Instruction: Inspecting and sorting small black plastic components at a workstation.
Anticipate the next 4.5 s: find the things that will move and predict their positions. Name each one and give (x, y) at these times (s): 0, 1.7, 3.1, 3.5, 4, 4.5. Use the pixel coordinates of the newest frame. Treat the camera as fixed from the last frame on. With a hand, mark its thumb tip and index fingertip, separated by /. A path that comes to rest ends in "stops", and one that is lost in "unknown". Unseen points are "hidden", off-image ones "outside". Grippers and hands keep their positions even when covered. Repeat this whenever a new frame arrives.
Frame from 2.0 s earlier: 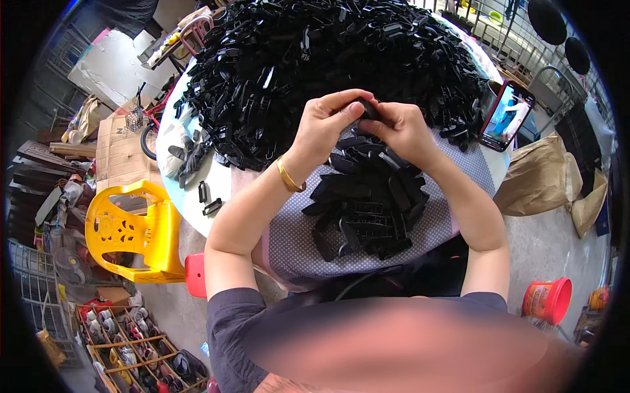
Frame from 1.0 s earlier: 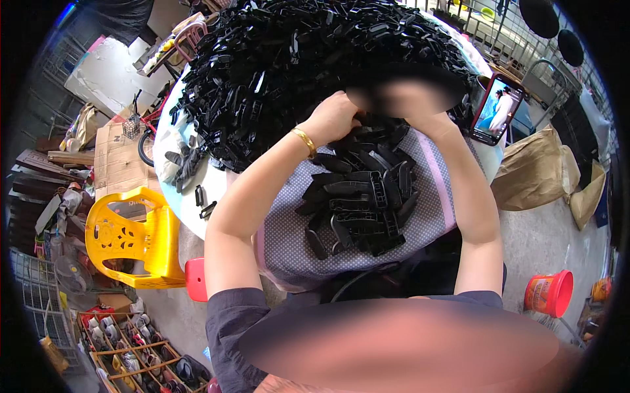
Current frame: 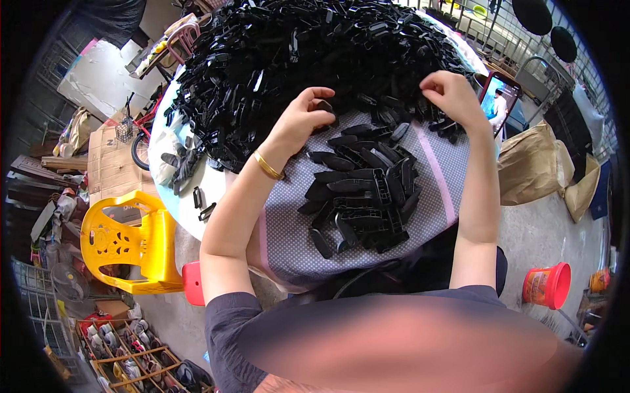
black plastic clip: (324, 106) (356, 108) hidden hidden hidden hidden
black plastic clip: hidden hidden (423, 104) (344, 95) (347, 99) (349, 102)
left hand: (331, 115)/(334, 99) (353, 116)/(353, 100) (321, 119)/(318, 111) (335, 104)/(336, 86) (340, 109)/(340, 91) (337, 99)/(344, 90)
right hand: (427, 93)/(424, 86) (362, 119)/(364, 108) (426, 115)/(424, 99) (352, 104)/(348, 85) (358, 112)/(351, 92) (347, 118)/(348, 105)

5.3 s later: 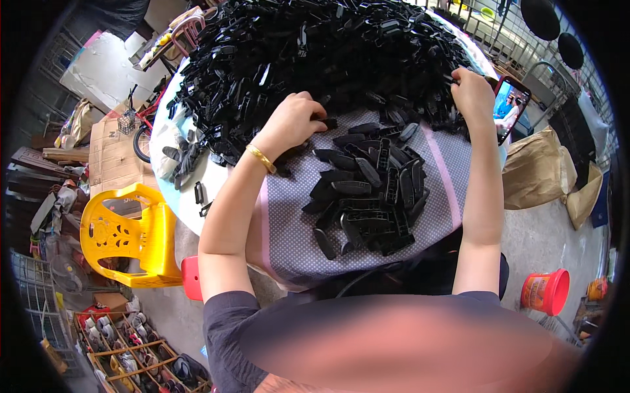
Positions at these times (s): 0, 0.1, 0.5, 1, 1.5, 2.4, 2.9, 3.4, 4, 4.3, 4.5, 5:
black plastic clip: (328, 124) (333, 123) (342, 118) (352, 103) (361, 108) (359, 106) (367, 120) hidden hidden hidden hidden hidden
black plastic clip: (450, 80) (448, 75) (380, 115) (376, 107) (367, 109) (364, 110) hidden hidden hidden hidden hidden hidden
black plastic clip: hidden hidden hidden hidden hidden hidden hidden hidden (405, 87) (373, 81) (368, 93) (368, 96)
left hand: (325, 125)/(325, 116) (325, 130)/(323, 119) (348, 129)/(347, 110) (350, 106)/(350, 88) (354, 108)/(355, 90) (346, 95)/(358, 87) (371, 131)/(372, 89) (392, 145)/(399, 135) (393, 120)/(394, 105) (371, 102)/(365, 87) (365, 101)/(360, 88) (364, 99)/(362, 88)
right hand: (456, 84)/(454, 76) (449, 79)/(446, 70) (376, 123)/(366, 109) (377, 103)/(367, 82) (371, 104)/(366, 96) (362, 125)/(362, 114) (423, 72)/(409, 50) (417, 62)/(420, 57) (407, 70)/(404, 63) (385, 87)/(379, 77) (376, 100)/(372, 81) (376, 107)/(371, 92)

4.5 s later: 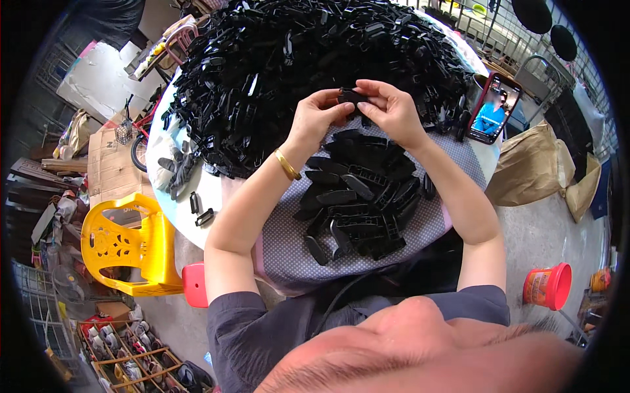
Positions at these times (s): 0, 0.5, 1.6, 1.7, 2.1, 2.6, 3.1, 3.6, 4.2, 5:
black plastic clip: hidden hidden hidden hidden hidden (314, 114) (322, 111) (334, 113) (340, 113) (346, 119)
left hand: (349, 107)/(345, 93) (349, 105)/(346, 93) (374, 187)/(380, 164) (348, 143)/(349, 133) (320, 119)/(314, 110) (323, 117)/(317, 103) (332, 120)/(334, 100) (338, 122)/(339, 104) (333, 121)/(333, 100) (327, 112)/(337, 100)
right hand: (361, 104)/(356, 86) (361, 112)/(356, 97) (416, 81)/(414, 68) (413, 80)/(410, 70) (404, 87)/(403, 79) (355, 44)/(359, 16) (376, 84)/(372, 63) (370, 86)/(369, 65) (350, 114)/(344, 114) (342, 136)/(344, 131)

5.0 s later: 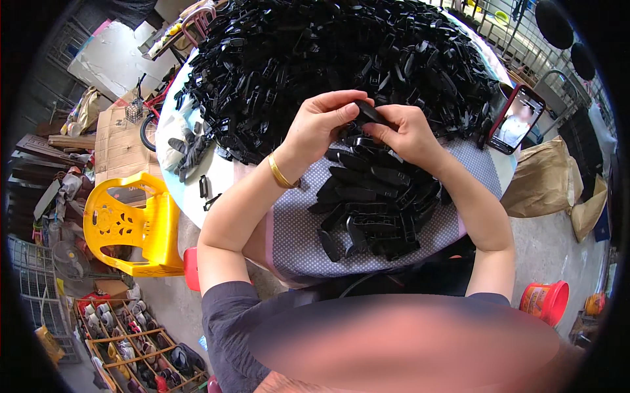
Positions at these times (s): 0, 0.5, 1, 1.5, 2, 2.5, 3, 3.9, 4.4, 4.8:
black plastic clip: hidden hidden (385, 98) (364, 107) (362, 108) (372, 114) hidden hidden hidden hidden
black plastic clip: hidden hidden hidden hidden hidden hidden hidden (400, 100) (360, 115) (365, 113)
left hand: (352, 104)/(363, 93) (383, 183)/(403, 155) (318, 138)/(332, 124) (356, 122)/(352, 108) (357, 119)/(356, 99) (360, 110)/(366, 97) (387, 194)/(409, 157) (318, 130)/(318, 122) (344, 104)/(356, 99) (361, 123)/(354, 113)
right hand: (364, 130)/(366, 125) (375, 130)/(360, 123) (380, 109)/(377, 90) (372, 119)/(368, 100) (370, 125)/(365, 105) (364, 125)/(365, 106) (404, 124)/(398, 106) (393, 103)/(386, 87) (372, 127)/(363, 103) (375, 124)/(368, 105)

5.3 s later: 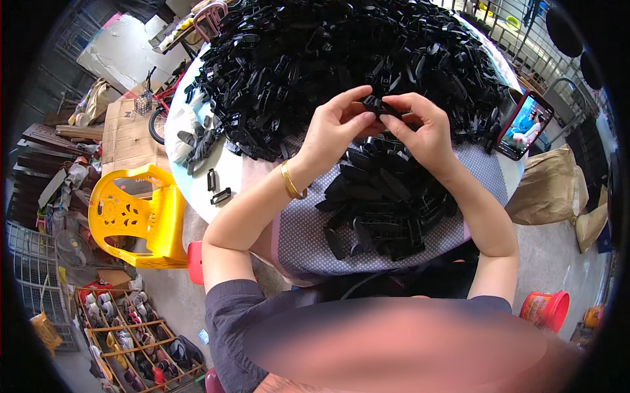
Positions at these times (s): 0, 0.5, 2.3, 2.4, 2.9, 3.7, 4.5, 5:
black plastic clip: hidden hidden (327, 128) (327, 128) (363, 110) (377, 110) hidden hidden
black plastic clip: hidden hidden (435, 124) (434, 127) (425, 102) (383, 112) hidden hidden
left hand: (370, 109)/(366, 89) (371, 119)/(371, 100) (345, 140)/(325, 132) (336, 142)/(318, 132) (355, 117)/(363, 101) (374, 116)/(378, 100) (379, 184)/(401, 155) (297, 165)/(304, 154)
right hand: (385, 120)/(384, 101) (383, 122)/(384, 105) (442, 127)/(435, 119) (443, 130)/(438, 120) (427, 105)/(421, 100) (388, 113)/(386, 106) (420, 112)/(417, 106) (443, 138)/(444, 124)

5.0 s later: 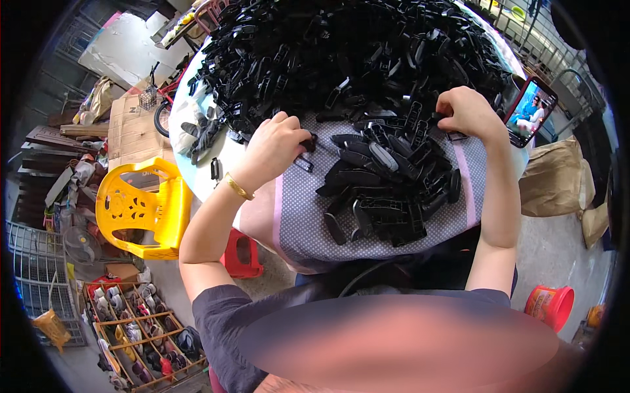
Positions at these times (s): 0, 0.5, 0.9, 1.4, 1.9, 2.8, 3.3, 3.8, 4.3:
black plastic clip: (439, 118) (420, 71) (405, 91) (387, 94) (370, 104) hidden hidden hidden hidden
bunch of black plastic clips: (384, 191) (384, 191) (384, 191) (384, 191) (384, 191) (384, 191) (390, 217) (452, 225) hidden
small bunch of black plastic clips: hidden hidden hidden hidden hidden hidden (379, 152) (379, 152) (428, 175)
left hand: (298, 152)/(304, 141) (316, 82)/(318, 71) (333, 108)/(336, 99) (347, 123)/(351, 102) (365, 113)/(366, 90) (358, 105)/(367, 91) (377, 254)/(394, 206) (424, 270)/(454, 255) (416, 254)/(447, 229)
right hand: (445, 124)/(445, 110) (415, 79)/(413, 68) (406, 88)/(409, 86) (393, 95)/(384, 86) (383, 108)/(377, 97) (403, 124)/(388, 101) (404, 235)/(390, 201) (458, 265)/(468, 246) (450, 167)/(453, 145)

